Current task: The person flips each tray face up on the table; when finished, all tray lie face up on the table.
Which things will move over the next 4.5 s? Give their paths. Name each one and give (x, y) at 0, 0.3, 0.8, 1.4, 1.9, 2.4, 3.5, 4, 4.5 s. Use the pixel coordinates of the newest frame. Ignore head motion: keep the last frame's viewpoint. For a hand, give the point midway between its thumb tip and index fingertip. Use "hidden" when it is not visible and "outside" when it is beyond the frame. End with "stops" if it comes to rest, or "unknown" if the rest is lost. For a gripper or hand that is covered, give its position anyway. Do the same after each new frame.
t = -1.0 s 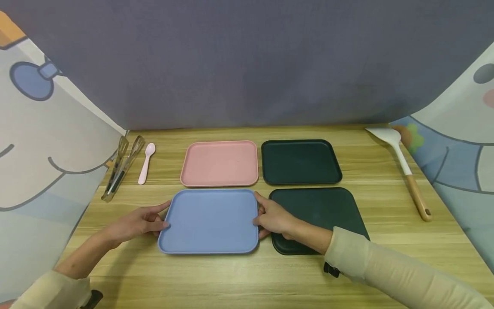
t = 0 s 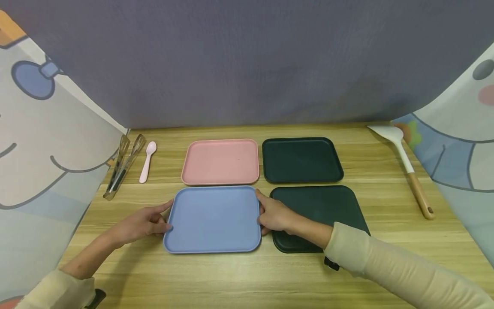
left hand: (167, 217) (167, 217) (168, 219) (175, 206) (269, 234) (277, 227) (275, 230) (277, 236) (276, 229)
right hand: (256, 208) (256, 208) (257, 207) (273, 194) (351, 192) (352, 198) (359, 202) stops

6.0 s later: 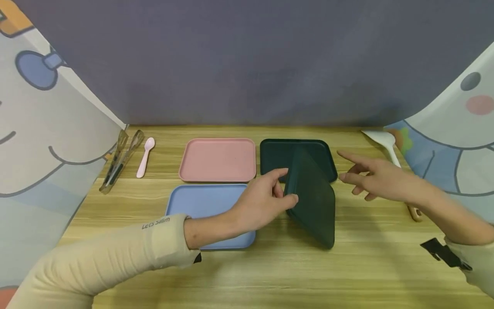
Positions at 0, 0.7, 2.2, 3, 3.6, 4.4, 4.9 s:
dark green tray: (312, 197) (308, 194) (337, 202) (347, 201) (345, 204) (322, 212) (314, 213)
left hand: (294, 185) (300, 181) (296, 249) (281, 207) (278, 196) (267, 197) (264, 199)
right hand: (342, 163) (307, 143) (336, 159) (401, 158) (409, 169) (376, 194) (361, 197)

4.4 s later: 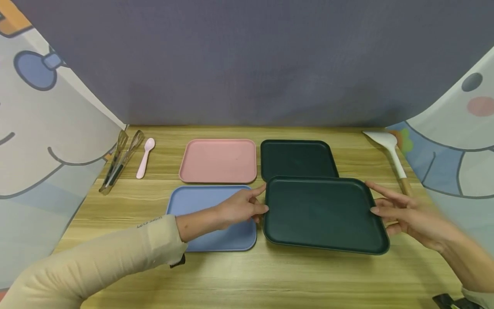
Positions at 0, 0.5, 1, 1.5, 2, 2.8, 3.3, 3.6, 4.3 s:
dark green tray: (323, 214) (315, 215) (310, 217) stops
left hand: (268, 199) (265, 201) (261, 207) stops
right hand: (377, 196) (362, 199) (354, 203) (353, 204) (350, 204) stops

